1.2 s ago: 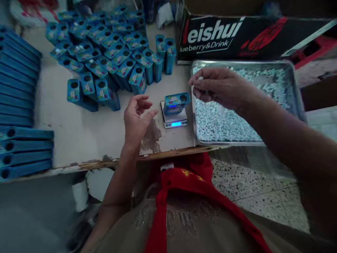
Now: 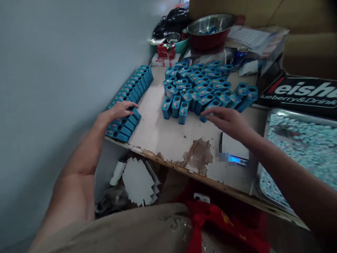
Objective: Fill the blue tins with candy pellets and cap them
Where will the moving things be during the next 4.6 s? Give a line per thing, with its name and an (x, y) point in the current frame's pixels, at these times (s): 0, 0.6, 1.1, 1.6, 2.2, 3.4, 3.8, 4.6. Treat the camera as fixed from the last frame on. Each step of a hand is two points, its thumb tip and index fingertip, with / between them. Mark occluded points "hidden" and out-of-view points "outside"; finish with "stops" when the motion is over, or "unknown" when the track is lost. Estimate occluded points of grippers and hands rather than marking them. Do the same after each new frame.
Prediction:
blue candy tin: (183, 112) (223, 127) (251, 134) (251, 134) (251, 134) (298, 140) (255, 129) (247, 135)
left hand: (135, 112)/(139, 110) (141, 111)/(138, 107) (189, 138)/(191, 136) (208, 135)/(210, 130) (225, 140)/(224, 123) (281, 135)/(294, 132) (258, 136)/(244, 122) (220, 128)/(212, 121)
right hand: (205, 117)/(200, 117) (229, 127)/(231, 133) outside unknown

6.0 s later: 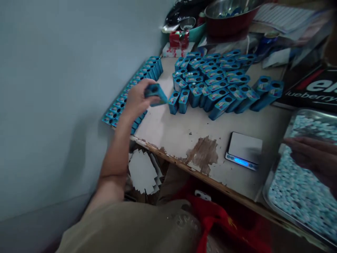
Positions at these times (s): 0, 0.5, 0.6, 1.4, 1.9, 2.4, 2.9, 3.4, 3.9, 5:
blue candy tin: (156, 93) (147, 101) (146, 102) (146, 98) (147, 95) stops
blue candy tin: (184, 100) (184, 100) (183, 100) (257, 137) (267, 137) (267, 137) (267, 137) (265, 138) (332, 143) (261, 136)
left hand: (162, 102)/(160, 86) (150, 103)/(150, 99) (150, 102)/(149, 100) (161, 95)/(158, 89) (196, 122)/(195, 117) (200, 128)/(195, 121) (213, 134)/(212, 126) (244, 143)/(248, 121) (302, 149)/(315, 132) (259, 144)/(257, 126)
right hand: (287, 135)/(286, 143) (194, 97)/(188, 100) (192, 96)/(189, 99) (268, 142)/(268, 138) (316, 175)/(321, 170) (279, 175)/(275, 166) outside outside outside (329, 152)/(336, 156)

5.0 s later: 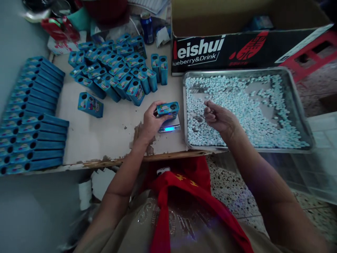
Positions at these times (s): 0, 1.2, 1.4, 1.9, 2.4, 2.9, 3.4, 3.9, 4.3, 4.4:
blue candy tin: (167, 110) (170, 112) (169, 111) (204, 93) (205, 95) (164, 108) stops
left hand: (172, 117)/(165, 104) (160, 118)/(147, 102) (169, 117)/(160, 106) (203, 94)/(210, 96) (193, 93)/(200, 90) (166, 112)/(154, 103) (135, 119)/(128, 114) (126, 122)/(117, 118) (135, 124)/(127, 118) (139, 124)/(131, 117)
right hand: (202, 102)/(206, 103) (188, 95)/(189, 92) (195, 105)/(196, 100) (207, 91)/(200, 97) (204, 96)/(202, 95) (201, 99)/(206, 97) (197, 96)/(199, 97) (184, 100)/(186, 100) (186, 94)/(186, 98) (191, 97)/(188, 98)

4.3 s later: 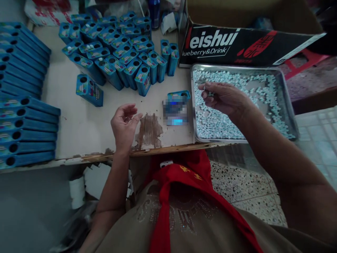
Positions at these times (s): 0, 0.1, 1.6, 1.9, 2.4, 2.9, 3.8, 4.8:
blue candy tin: (178, 99) (178, 99) (175, 100) (202, 93) (193, 89) (174, 101) (179, 102) (179, 102)
left hand: (143, 113)/(134, 107) (147, 113)/(139, 106) (173, 106)/(165, 94) (199, 97)/(202, 95) (187, 96)/(183, 85) (173, 107)/(163, 94) (150, 107)/(138, 100) (163, 112)/(152, 97)
right hand: (199, 84)/(200, 88) (202, 88)/(201, 88) (207, 80)/(203, 91) (206, 82)/(200, 91) (204, 97)/(207, 95) (204, 96)/(204, 95) (199, 86)/(204, 93) (201, 81)/(206, 85)

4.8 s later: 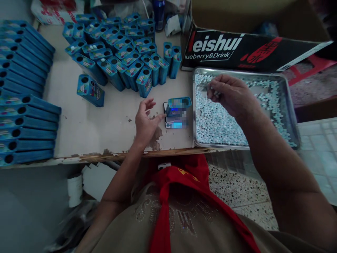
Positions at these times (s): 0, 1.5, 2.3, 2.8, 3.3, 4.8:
blue candy tin: (179, 106) (179, 106) (179, 106) (181, 106) (141, 94) (28, 96)
blue candy tin: (91, 91) (91, 91) (91, 91) (91, 91) (91, 91) (172, 106)
left hand: (164, 115)/(153, 100) (154, 112)/(143, 97) (153, 117)/(146, 103) (161, 113)/(156, 99) (141, 93)/(141, 75) (51, 90)/(41, 75)
right hand: (203, 85)/(208, 90) (201, 92)/(206, 97) (194, 92)/(202, 93) (185, 97)/(191, 95) unknown

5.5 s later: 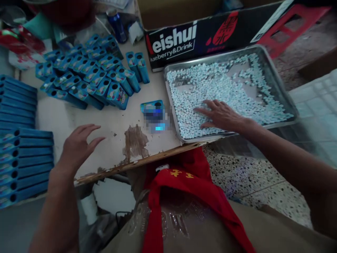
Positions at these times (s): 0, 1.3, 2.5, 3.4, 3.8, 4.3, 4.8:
blue candy tin: (153, 110) (166, 102) (151, 109) (152, 111) (152, 111) (152, 111) (146, 111)
left hand: (106, 137)/(105, 128) (171, 108)/(164, 97) (158, 114)/(148, 106) (120, 123)/(114, 120) (139, 125)/(129, 115) (149, 123)/(139, 111) (152, 116)/(148, 106)
right hand: (202, 124)/(197, 110) (198, 54)/(190, 76) unknown

